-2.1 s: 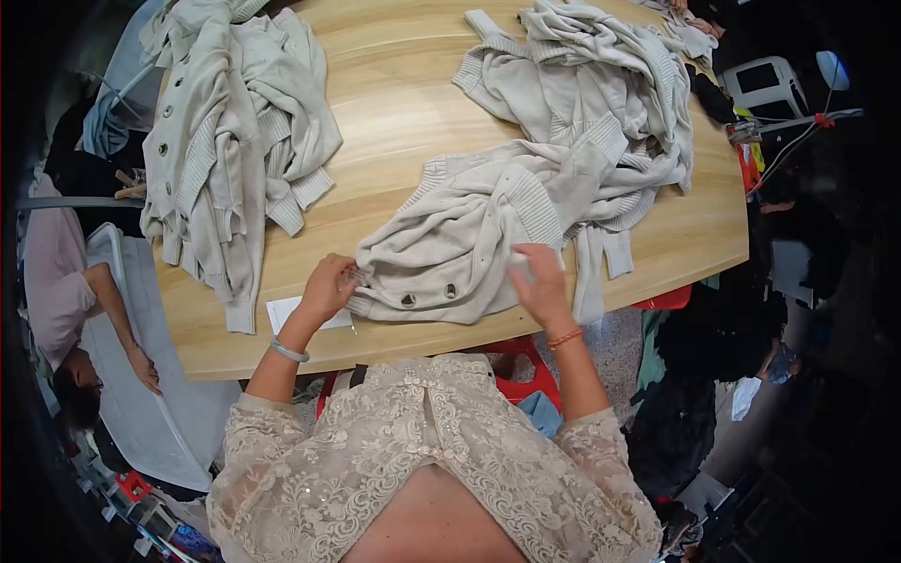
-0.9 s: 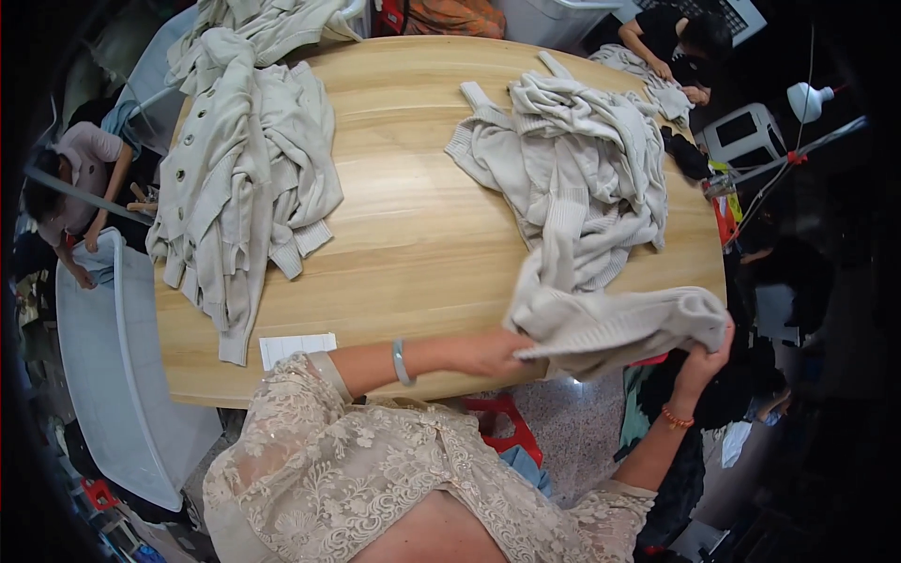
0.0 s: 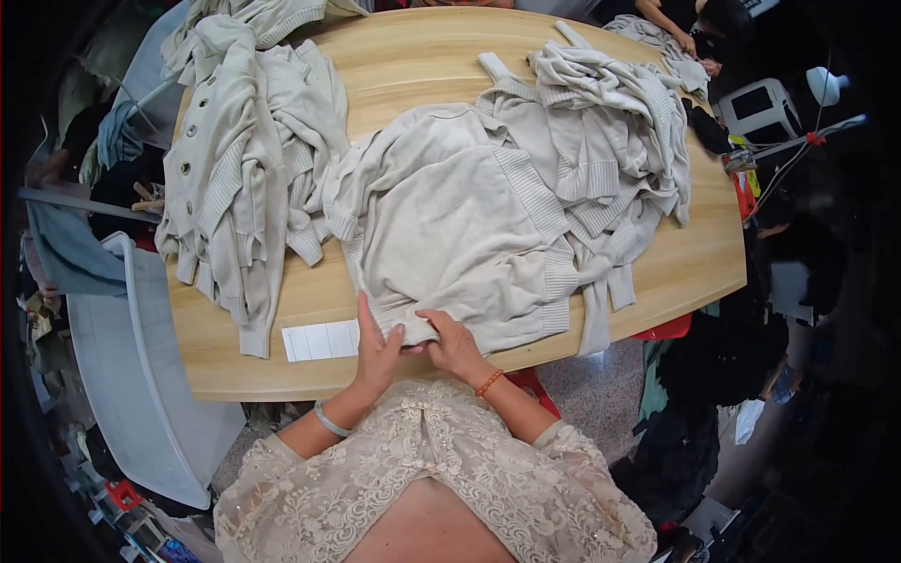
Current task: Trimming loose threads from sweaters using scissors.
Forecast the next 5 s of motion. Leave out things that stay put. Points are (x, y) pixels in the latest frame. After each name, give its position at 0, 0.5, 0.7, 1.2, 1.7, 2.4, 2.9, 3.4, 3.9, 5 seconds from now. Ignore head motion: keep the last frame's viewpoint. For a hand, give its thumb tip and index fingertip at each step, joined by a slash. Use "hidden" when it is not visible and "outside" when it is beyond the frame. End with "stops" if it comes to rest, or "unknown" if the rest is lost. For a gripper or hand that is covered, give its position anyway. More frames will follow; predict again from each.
beige buttoned knit cardigan: (448, 225) (450, 251) (437, 265) (426, 241) stops
red air blow gun with metal nozzle: hidden hidden hidden hidden (557, 470) (541, 482) (568, 410) (583, 372) (569, 337) (556, 327)
left hand: (401, 326)/(379, 293) (350, 366)/(350, 362) (313, 360)/(315, 365) (316, 309)/(315, 299) (420, 345)/(446, 326) (449, 341)/(471, 339) (492, 340)/(511, 323) (524, 326)/(536, 296) (535, 326)/(546, 291) (507, 318)/(503, 286)
right hand: (430, 341)/(422, 313) (524, 348)/(507, 327) (562, 361)/(546, 347) (590, 320)/(593, 313) (558, 474)/(559, 475) (525, 473)/(523, 473) (551, 422)/(560, 420) (578, 379)/(591, 369) (570, 351)/(577, 341) (560, 341)/(560, 325)

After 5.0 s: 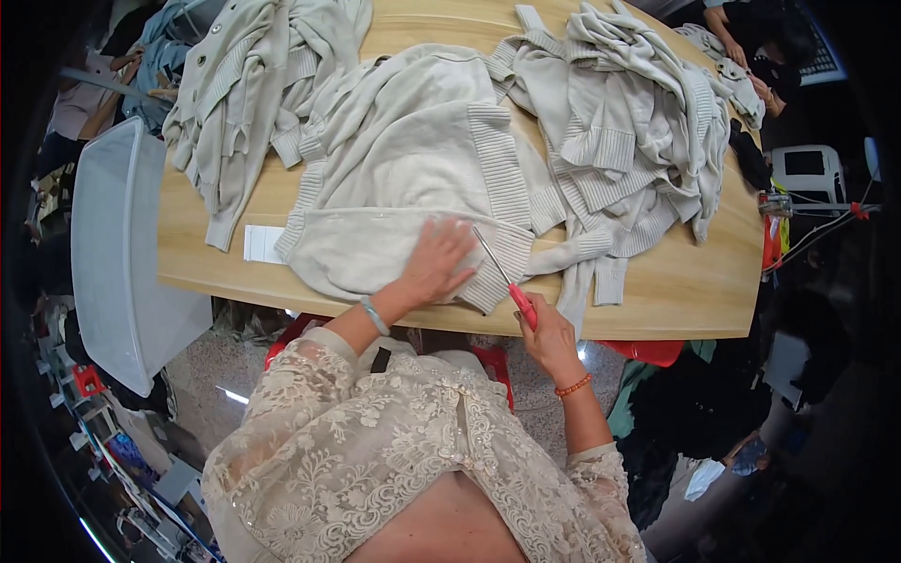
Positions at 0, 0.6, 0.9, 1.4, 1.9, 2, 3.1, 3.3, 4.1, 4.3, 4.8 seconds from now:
beige buttoned knit cardigan: (408, 176) (408, 176) (408, 176) (408, 176) (408, 176) (404, 177) (409, 202) (424, 223) (434, 229) (407, 220) (379, 208)
red air blow gun with metal nozzle: (520, 298) (419, 258) (356, 260) (399, 281) (475, 167) (487, 144) (397, 64) (423, 98) (391, 176) (373, 154) (445, 74)
left hand: (471, 275)/(476, 238) (448, 267)/(453, 232) (451, 271)/(456, 235) (351, 238)/(345, 209) (326, 128)/(305, 118) (329, 135)/(311, 123) (392, 245)/(392, 227) (385, 300)/(397, 286) (301, 250)/(310, 236) (270, 225)/(278, 207) (261, 205)/(265, 185)
right hand: (519, 314)/(525, 297) (427, 281)/(437, 262) (373, 277)/(380, 262) (411, 294)/(422, 283) (458, 183)/(468, 200) (473, 160)/(480, 177) (384, 98)/(411, 89) (418, 133)/(434, 113) (409, 210)/(409, 196) (385, 193)/(394, 173) (451, 114)/(449, 89)

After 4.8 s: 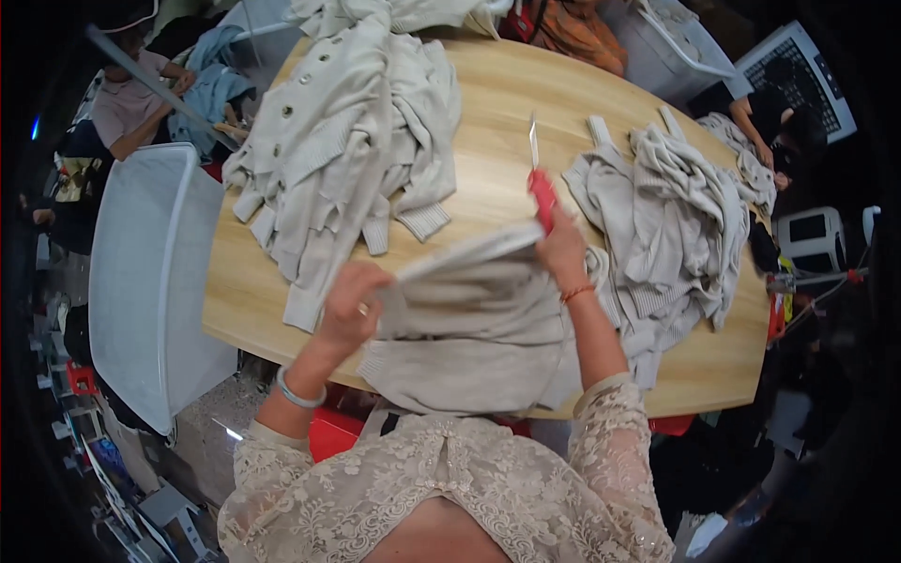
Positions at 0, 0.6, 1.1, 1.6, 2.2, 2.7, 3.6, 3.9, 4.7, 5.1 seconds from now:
beige buttoned knit cardigan: (472, 310) (486, 306) (482, 311) (478, 307) (492, 314) (486, 305) (494, 309) (487, 310) (490, 310) (499, 314)
red air blow gun with metal nozzle: (542, 194) (588, 368) (575, 374) (465, 384) (485, 391) (504, 395) (624, 383) (593, 399) (568, 412) (580, 422)
left hand: (379, 302)/(393, 288) (390, 359)/(400, 350) (385, 345)/(390, 334) (387, 346)/(390, 337) (419, 354)/(419, 338) (440, 353)/(439, 347) (468, 363)/(472, 349) (470, 361)/(472, 349) (511, 363)/(515, 352) (546, 368)/(550, 353)
right hand: (544, 234)/(543, 209) (577, 385)/(588, 377) (587, 386)/(593, 372) (477, 399)/(483, 386) (486, 404)/(487, 389) (512, 406)/(523, 401) (626, 392)/(634, 386) (590, 410)/(598, 399) (569, 427)/(577, 416) (578, 436)/(585, 424)

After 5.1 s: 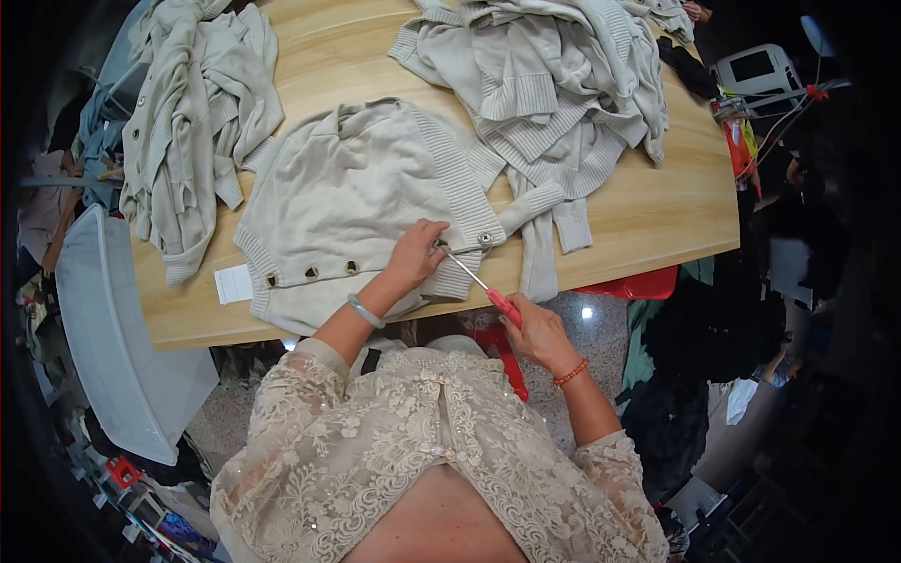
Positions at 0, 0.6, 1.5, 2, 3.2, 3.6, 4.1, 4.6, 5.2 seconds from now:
red air blow gun with metal nozzle: (501, 304) (548, 298) (652, 63) (592, 49) (728, 275) (681, 293) (652, 209) (501, 243) (410, 277)
beige buttoned knit cardigan: hidden hidden hidden (532, 13) (607, 185) (560, 212) (510, 108) (364, 174) (354, 180)
left hand: (446, 252)/(444, 234) (492, 239)/(491, 231) (429, 228)/(410, 189) (425, 237)/(410, 200) (548, 138)/(573, 83) (514, 243)/(541, 207) outside (212, 230)/(218, 219) (308, 287)/(310, 266)
right hand: (504, 321)/(509, 305) (543, 312)/(548, 298) (601, 56)/(618, 44) (579, 71)/(589, 80) (698, 289)/(692, 265) (649, 302)/(638, 297) (626, 230)/(616, 228) (496, 273)/(497, 264) (391, 320)/(404, 280)

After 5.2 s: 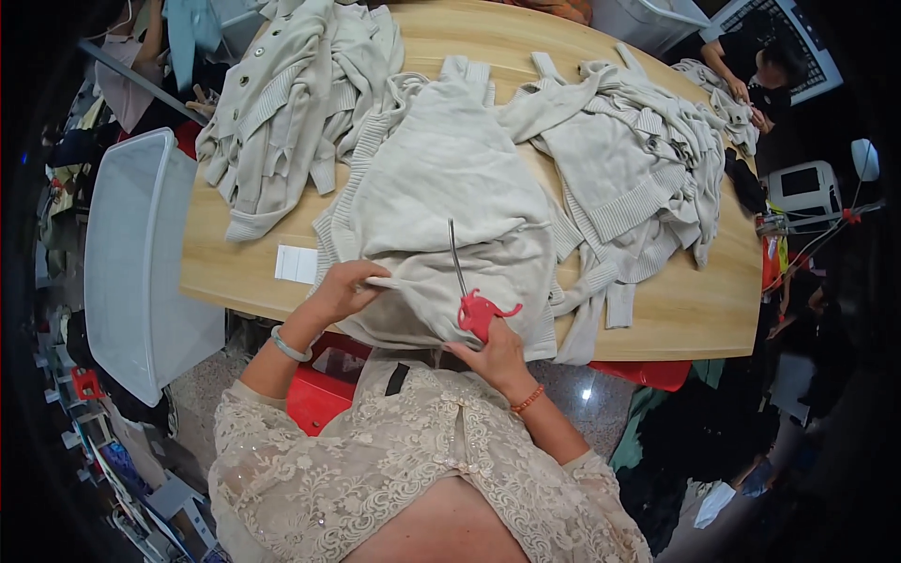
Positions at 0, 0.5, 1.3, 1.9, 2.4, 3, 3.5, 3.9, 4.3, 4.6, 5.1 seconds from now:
red air blow gun with metal nozzle: (479, 314) (582, 312) (604, 321) (569, 362) (578, 354) (534, 363) (441, 312) (512, 260) (499, 181) (422, 175) (443, 133)
beige buttoned knit cardigan: (448, 211) (442, 220) (443, 221) (443, 221) (443, 221) (443, 221) (443, 221) (443, 213) (435, 194) (422, 226) (437, 218)
left hand: (379, 293)/(389, 275) (325, 294)/(327, 289) (488, 330)/(502, 309) (526, 339)/(553, 312) (527, 340)/(552, 313) (434, 301)/(432, 266) (352, 241)/(353, 232) (389, 152)/(382, 132) (384, 210)/(399, 192) (408, 326)/(425, 318) (397, 297)/(400, 280)
right hand: (450, 347)/(472, 315) (565, 337)/(564, 319) (610, 328)/(619, 321) (571, 378)/(578, 366) (570, 367)/(577, 356) (537, 374)/(540, 360) (453, 327)/(458, 318) (496, 269)/(511, 275) (482, 201)/(490, 190) (412, 200)/(435, 196) (443, 155)/(453, 154)

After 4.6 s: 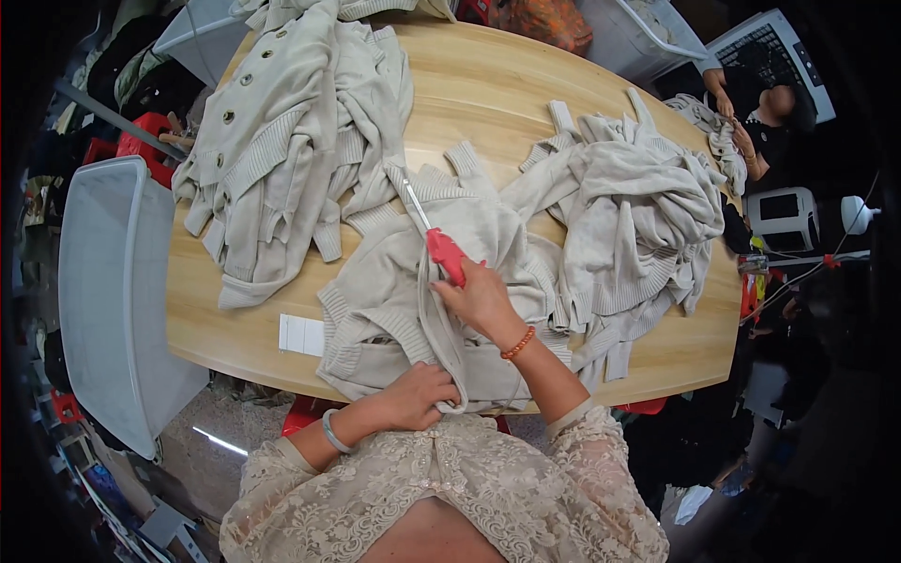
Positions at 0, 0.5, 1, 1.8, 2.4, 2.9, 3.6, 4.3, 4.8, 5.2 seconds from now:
red air blow gun with metal nozzle: (446, 255) (462, 197) (655, 319) (483, 397) (503, 404) (536, 302) (569, 391) (539, 396) (547, 401) (554, 423)
beige buttoned knit cardigan: (436, 296) (450, 285) (499, 279) (448, 304) (451, 306) (452, 297) (456, 297) (452, 286) (463, 289) (456, 298)
left hand: (437, 409)/(454, 402) (423, 381)/(427, 367) (345, 324)/(352, 317) (373, 351)/(375, 342) (429, 357)/(428, 344) (415, 357)/(415, 350) (452, 354)/(457, 342) (492, 357)/(494, 342) (498, 349)/(500, 340) (517, 356)/(525, 346)
right hand: (438, 284)/(459, 277) (461, 223)/(470, 220) (620, 339)/(624, 332) (493, 405)/(496, 394) (506, 416)/(513, 406) (530, 324)/(543, 320) (569, 398)/(581, 387) (540, 408)/(544, 398) (549, 412)/(551, 404) (557, 434)/(561, 428)

